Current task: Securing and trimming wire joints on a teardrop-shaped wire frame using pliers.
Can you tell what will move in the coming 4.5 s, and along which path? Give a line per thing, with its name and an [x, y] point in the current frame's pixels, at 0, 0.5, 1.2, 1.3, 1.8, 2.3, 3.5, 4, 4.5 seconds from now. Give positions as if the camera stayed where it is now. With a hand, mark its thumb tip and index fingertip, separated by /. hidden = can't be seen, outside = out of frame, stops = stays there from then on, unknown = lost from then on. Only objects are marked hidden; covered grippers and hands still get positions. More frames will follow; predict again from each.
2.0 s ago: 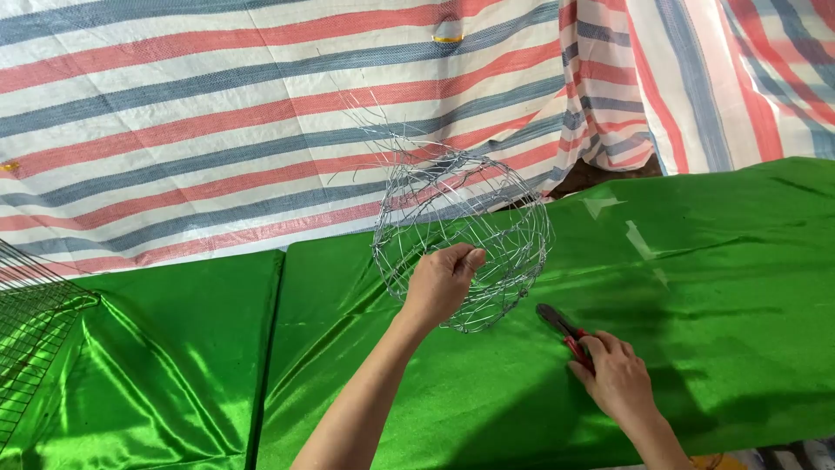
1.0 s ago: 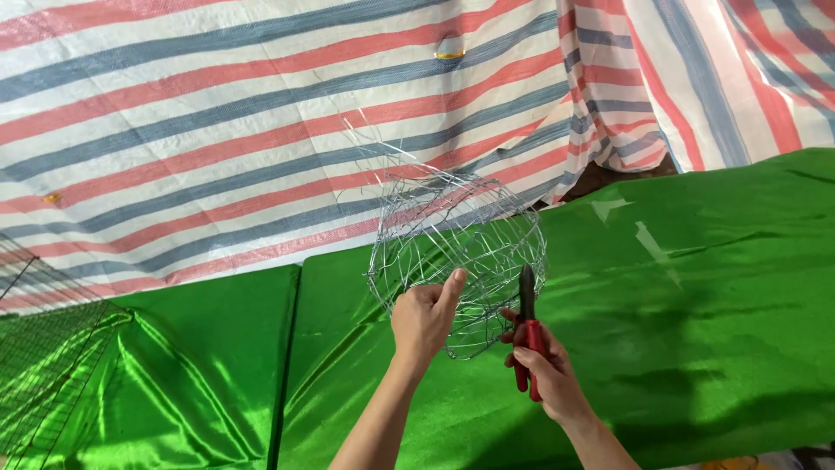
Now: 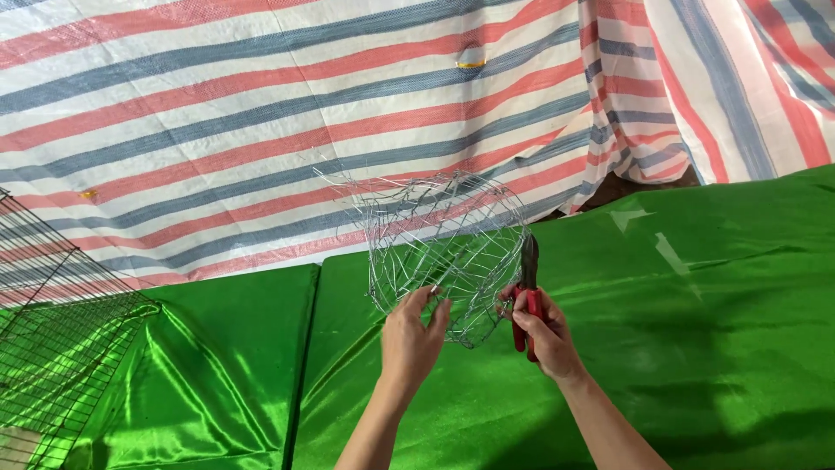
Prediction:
teardrop-shaped wire frame: [447, 257] [425, 258] [404, 251] [401, 240] [425, 254] [441, 242] stops
red-handled pliers: [528, 295] [512, 272] [485, 238] [481, 228] [505, 221] [535, 231] [513, 330] stops
left hand: [447, 303]/[437, 293] [435, 285]/[433, 267] [421, 266]/[408, 259] [415, 258]/[400, 249] [448, 263]/[438, 247] [468, 266]/[472, 259] [461, 268]/[466, 272] [465, 267]/[466, 272] [476, 270]/[469, 276]
right hand: [517, 314]/[515, 315] [500, 291]/[501, 288] [468, 259]/[471, 254] [464, 249]/[468, 246] [485, 240]/[488, 237] [518, 245]/[518, 243] [521, 341]/[499, 328] [522, 338]/[502, 314] [497, 348]/[491, 329]

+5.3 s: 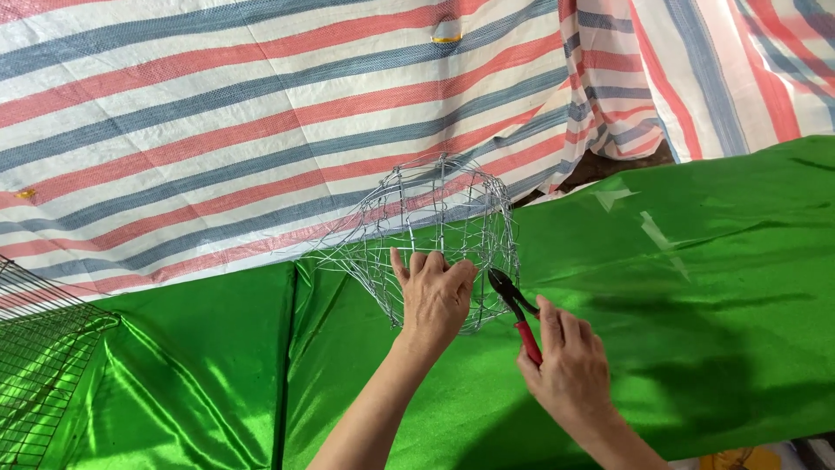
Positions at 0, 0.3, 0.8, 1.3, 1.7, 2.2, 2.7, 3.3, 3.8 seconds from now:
teardrop-shaped wire frame: [436, 244] [440, 246] [464, 257] [419, 277] [453, 269] [470, 238] [453, 240] [473, 258] [486, 298]
red-handled pliers: [524, 316] [534, 341] [530, 384] [523, 388] [534, 380] [552, 368] [570, 243] [622, 318] [606, 380]
left hand: [468, 269]/[465, 281] [467, 274]/[472, 283] [466, 295]/[473, 305] [456, 357]/[396, 322] [369, 309]/[379, 298] [412, 270]/[408, 261] [389, 277]/[392, 266] [368, 240]/[384, 234] [363, 241]/[380, 243]
right hand: [521, 346]/[545, 297] [536, 366]/[533, 311] [558, 424]/[516, 371] [557, 425]/[508, 376] [564, 422]/[515, 375] [576, 410]/[532, 360] [563, 252]/[557, 228] [617, 340]/[590, 309] [609, 403]/[581, 363]

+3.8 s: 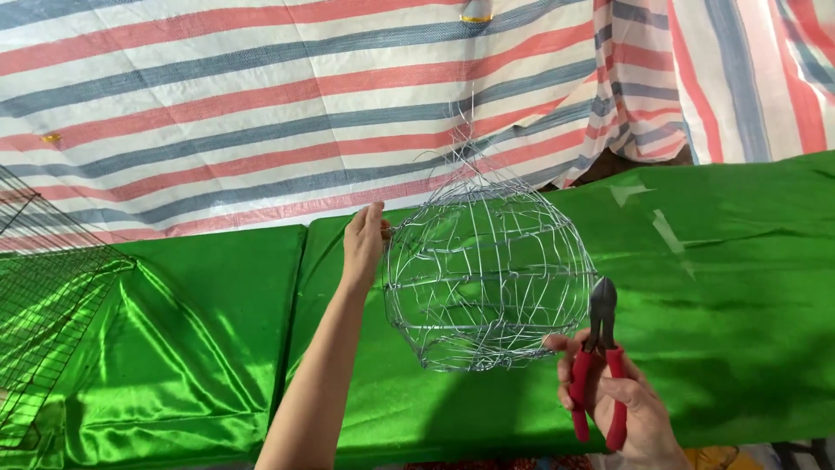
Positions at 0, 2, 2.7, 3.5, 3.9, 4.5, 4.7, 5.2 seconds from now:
teardrop-shaped wire frame: [489, 274] [471, 258] [470, 262] [472, 260] [478, 262] stops
red-handled pliers: [599, 358] [576, 368] [552, 327] [554, 327] [576, 303] [583, 324] [585, 325] [574, 321]
left hand: [375, 206]/[391, 211] [459, 309]/[459, 295] [462, 310]/[463, 297] [462, 307]/[466, 295] [477, 313]/[476, 300] [502, 304]/[462, 332] [498, 296]/[460, 336] [491, 299]/[481, 290]
right hand: [599, 380]/[576, 340] [595, 417]/[573, 363] [576, 336]/[571, 314] [585, 330]/[614, 341] [629, 322]/[600, 285] [635, 321]/[614, 304] [631, 322]/[620, 311] [610, 319]/[604, 297]

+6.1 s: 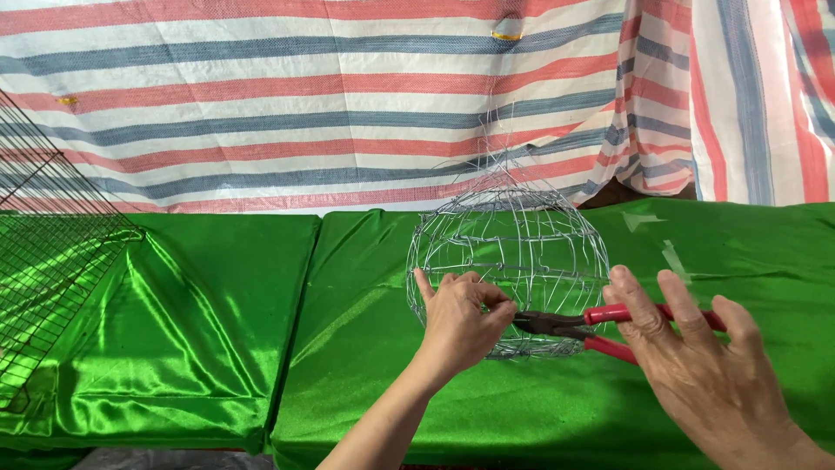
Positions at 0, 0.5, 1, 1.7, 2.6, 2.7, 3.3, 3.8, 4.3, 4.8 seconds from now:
teardrop-shaped wire frame: [508, 270] [511, 270] [512, 271] [511, 270] [517, 275] [518, 275] [518, 282] [517, 286] [512, 282] [508, 281]
red-handled pliers: [592, 330] [581, 336] [571, 342] [571, 341] [583, 346] [584, 349] [589, 370] [580, 404] [574, 421] [587, 408]
left hand: [512, 303]/[508, 319] [513, 301]/[485, 333] [515, 299]/[488, 334] [508, 299]/[482, 334] [505, 328]/[514, 338] [511, 333]/[515, 339] [516, 336]/[516, 350] [517, 343]/[514, 360] [509, 350]/[511, 363] [498, 344]/[502, 343]
right hand: [630, 332]/[614, 283] [629, 335]/[600, 296] [636, 343]/[617, 325] [601, 345]/[619, 349] [602, 378]/[605, 372] [603, 381]/[611, 380] [606, 396]/[620, 438] [609, 427]/outside [592, 464]/[558, 468] [587, 449]/[563, 412]

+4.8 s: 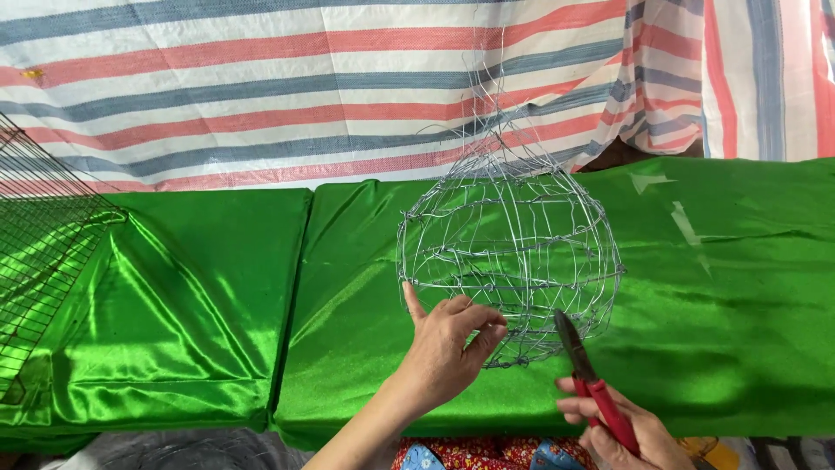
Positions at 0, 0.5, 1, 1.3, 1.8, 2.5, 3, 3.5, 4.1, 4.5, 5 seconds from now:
teardrop-shaped wire frame: [509, 261] [506, 242] [520, 211] [518, 205] [503, 198] [495, 221] [491, 193] [487, 207] [483, 207] [487, 200] [483, 215]
red-handled pliers: [591, 385] [579, 311] [589, 264] [588, 264] [580, 243] [576, 286] [541, 264] [562, 314] [613, 337] [608, 305] [616, 296]
left hand: [500, 329]/[504, 327] [492, 303]/[493, 299] [514, 251]/[507, 241] [526, 240]/[519, 227] [498, 243]/[492, 231] [485, 265]/[481, 260] [487, 240]/[479, 244] [484, 260]/[478, 260] [486, 260]/[480, 256] [509, 257]/[502, 250] [529, 268]/[525, 251]
right hand: [592, 427]/[567, 389] [565, 349]/[541, 318] [582, 302]/[553, 284] [582, 297]/[551, 282] [572, 281]/[541, 267] [558, 325]/[534, 307] [528, 300]/[517, 272] [547, 337]/[532, 325] [621, 337]/[599, 322] [638, 360]/[612, 304] [652, 348]/[638, 291]

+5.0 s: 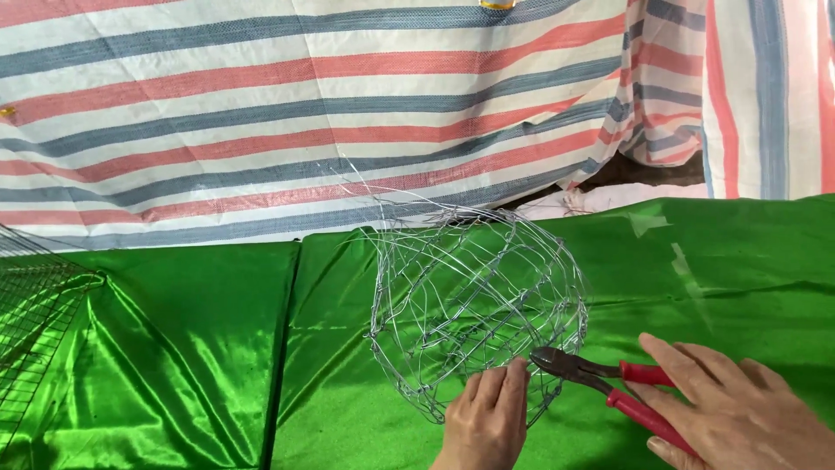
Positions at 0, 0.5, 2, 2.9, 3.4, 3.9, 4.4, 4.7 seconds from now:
teardrop-shaped wire frame: [476, 313] [478, 315] [484, 316] [481, 310] [461, 296] [466, 300] [482, 298] [486, 298]
red-handled pliers: [618, 386] [627, 387] [627, 387] [629, 368] [593, 313] [548, 326] [557, 350] [568, 368]
left hand: [526, 379]/[522, 360] [530, 381]/[529, 359] [534, 388]/[538, 367] [523, 373]/[524, 364] [487, 350]/[482, 337] [432, 402]/[426, 394] [478, 381]/[457, 372] [510, 387]/[467, 369]
right hand: [657, 451]/[641, 383] [667, 458]/[656, 385] [658, 450]/[651, 400] [656, 416]/[680, 419] [596, 363]/[569, 321] [547, 377]/[525, 339] [548, 400]/[529, 361] [554, 417]/[540, 369]

